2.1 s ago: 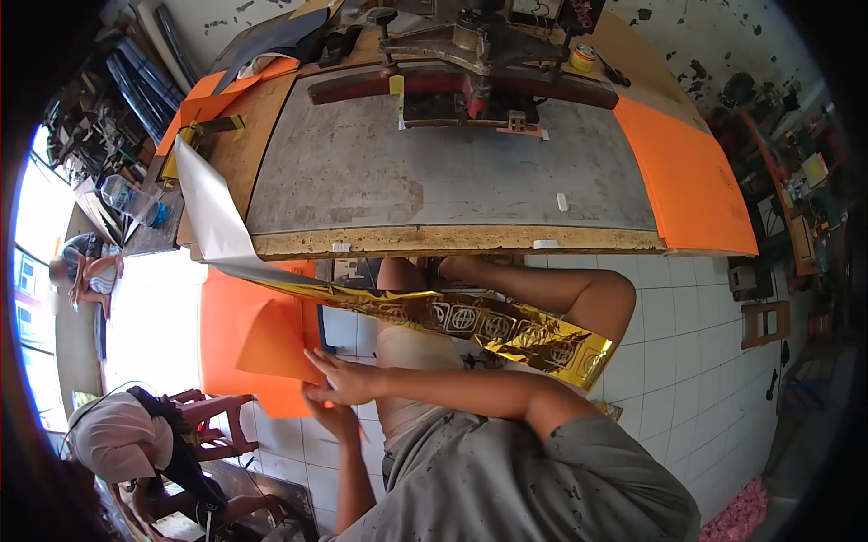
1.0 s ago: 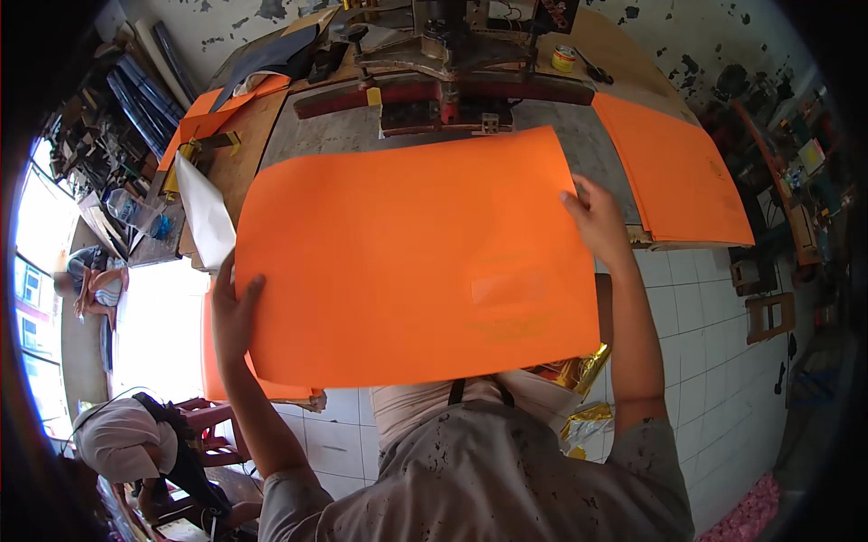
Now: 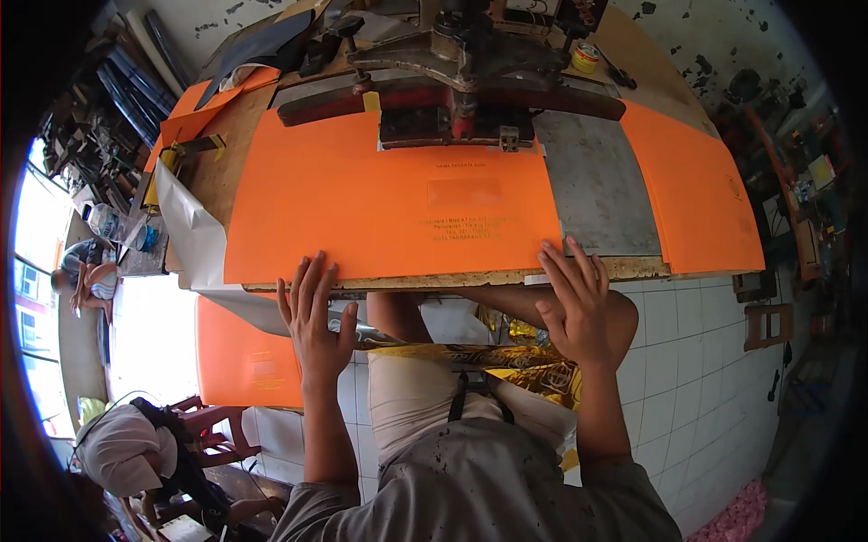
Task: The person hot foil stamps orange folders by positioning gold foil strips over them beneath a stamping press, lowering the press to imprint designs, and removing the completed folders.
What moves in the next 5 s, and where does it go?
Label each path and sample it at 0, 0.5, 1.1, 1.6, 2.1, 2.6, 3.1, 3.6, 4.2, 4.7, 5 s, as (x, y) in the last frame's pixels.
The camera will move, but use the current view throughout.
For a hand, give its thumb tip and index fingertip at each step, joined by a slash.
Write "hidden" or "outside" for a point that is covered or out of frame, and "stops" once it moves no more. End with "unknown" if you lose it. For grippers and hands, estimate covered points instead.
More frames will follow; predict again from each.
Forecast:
left hand: (348, 301)/(333, 268) (340, 299)/(326, 270) (336, 303)/(325, 275) (334, 287)/(325, 255) (332, 289)/(327, 263) (332, 286)/(326, 263) (336, 278)/(323, 254) (338, 281)/(324, 261) stops

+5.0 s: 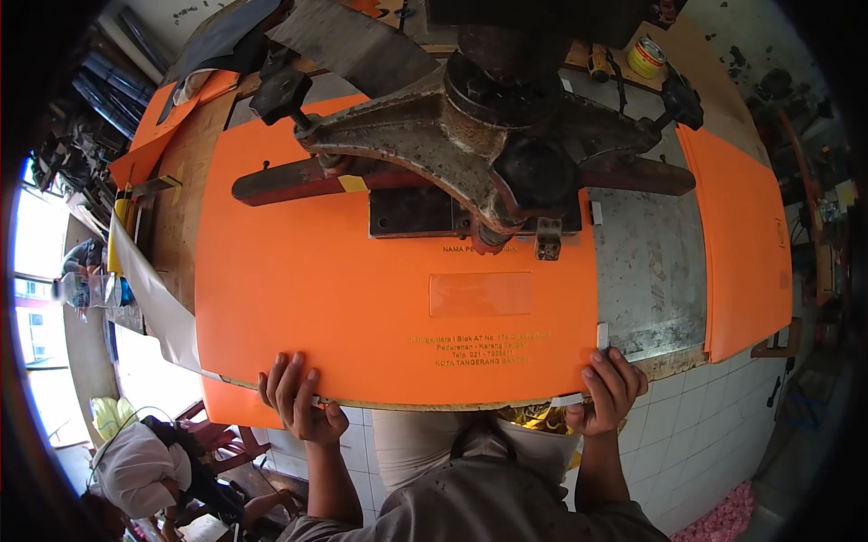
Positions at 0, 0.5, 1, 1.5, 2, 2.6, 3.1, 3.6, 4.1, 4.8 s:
orange folder: (396, 278) (395, 278) (397, 312) (392, 319) (386, 313) (386, 277) (395, 269) (393, 271) (355, 329) (355, 329)
gold foil strip: (160, 304) (160, 304) hidden hidden hidden hidden hidden hidden (383, 423) (338, 420)
left hand: (330, 405)/(309, 370) (332, 404)/(308, 370) (328, 398)/(312, 373) (327, 399)/(315, 378) (329, 402)/(311, 379) (333, 403)/(312, 367) (334, 405)/(314, 372) (335, 406)/(314, 372) (249, 424)/(235, 417) (204, 445)/(189, 431)
right hand: (574, 406)/(586, 368) (575, 406)/(586, 367) (576, 401)/(588, 364) (573, 404)/(589, 369) (573, 405)/(588, 369) (571, 405)/(587, 366) (569, 411)/(584, 373) (569, 412)/(584, 370) (558, 444)/(567, 431) (498, 499)/(509, 484)

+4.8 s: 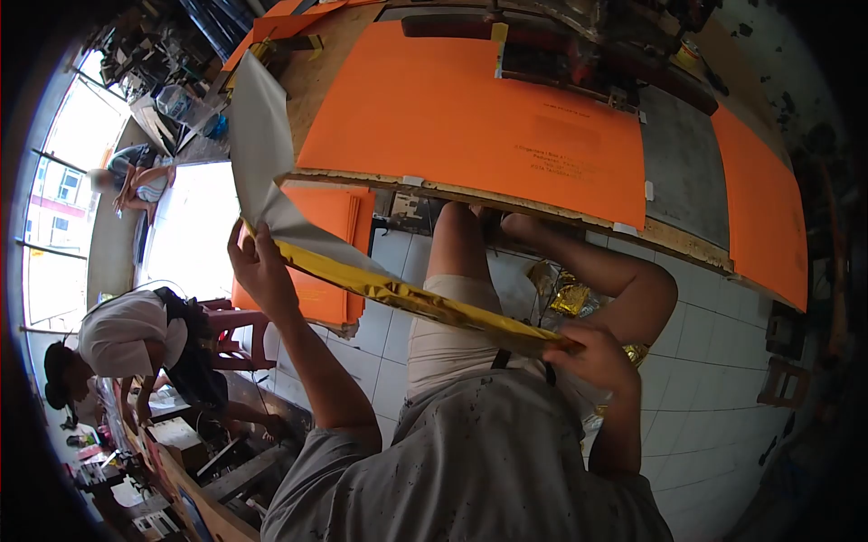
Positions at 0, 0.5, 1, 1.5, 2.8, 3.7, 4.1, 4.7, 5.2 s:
gold foil strip: (387, 289) (511, 163) (504, 126) (534, 114) (527, 100) (462, 73) (455, 70) (448, 59) (448, 59)
left hand: (263, 228)/(249, 218) (366, 143)/(361, 125) (329, 73)/(327, 53) (373, 67)/(368, 52) (380, 65)/(378, 47) (391, 61)/(389, 44) (388, 58)/(387, 41) (517, 269)/(526, 276) (527, 276)/(534, 280)
right hand: (549, 355)/(560, 344) (704, 310)/(704, 317) (738, 243)/(737, 253) (739, 191)/(745, 198) (735, 151)/(740, 157) (733, 140)/(737, 147) (738, 134)/(742, 139) (676, 170)/(683, 150) (667, 176)/(673, 153)

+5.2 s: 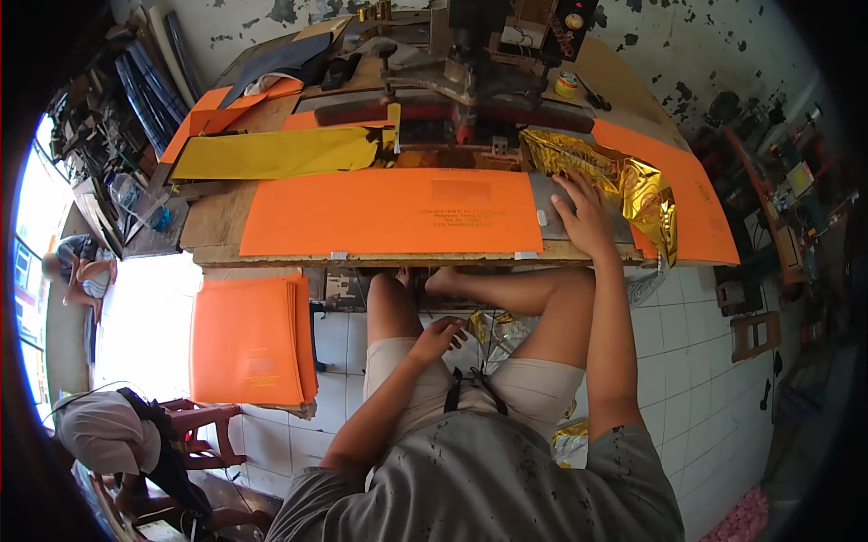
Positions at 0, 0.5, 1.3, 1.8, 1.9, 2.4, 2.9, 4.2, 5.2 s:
gold foil strip: (359, 149) (359, 149) (412, 170) (388, 216) (390, 224) (394, 243) (396, 234) (411, 201) (415, 201)
left hand: (458, 322)/(466, 324) (457, 325)/(465, 325) (488, 329)/(494, 315) (540, 330)/(542, 298) (536, 334)/(545, 310) (533, 346)/(547, 326) (533, 352)/(543, 329) (205, 207)/(208, 195) (208, 206)/(213, 196)
right hand: (556, 199)/(559, 178) (558, 199)/(560, 182) (587, 236)/(584, 227) (572, 350)/(571, 335) (569, 361)/(573, 338) (592, 315)/(591, 313) (612, 295)/(612, 302) (615, 248)/(619, 256) (614, 248)/(619, 254)

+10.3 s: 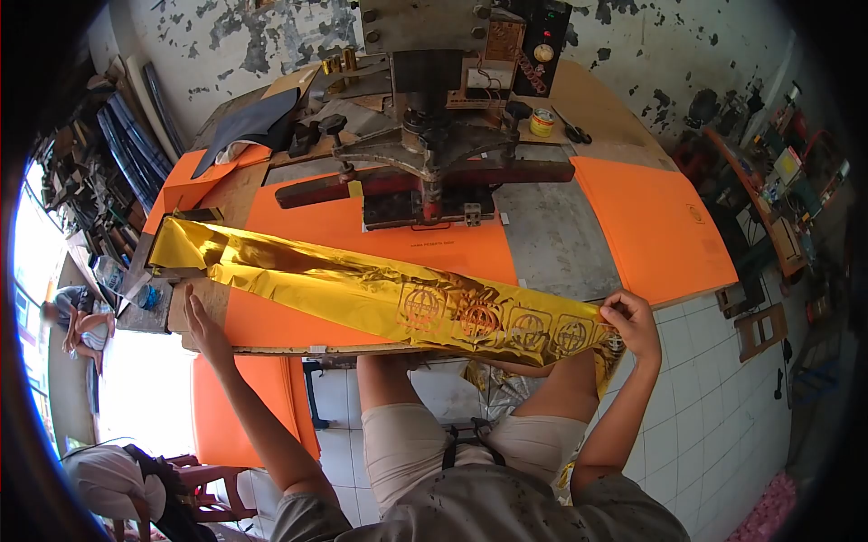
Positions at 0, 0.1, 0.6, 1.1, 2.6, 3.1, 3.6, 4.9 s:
gold foil strip: (384, 294) (384, 294) (384, 294) (385, 295) (375, 278) (384, 243) (382, 239) (320, 232)
right hand: (603, 309)/(607, 313) (603, 309)/(607, 313) (603, 309)/(607, 313) (603, 308)/(607, 314) (610, 292)/(615, 295) (601, 219)/(609, 219) (594, 188)/(604, 189) (551, 257)/(557, 239)

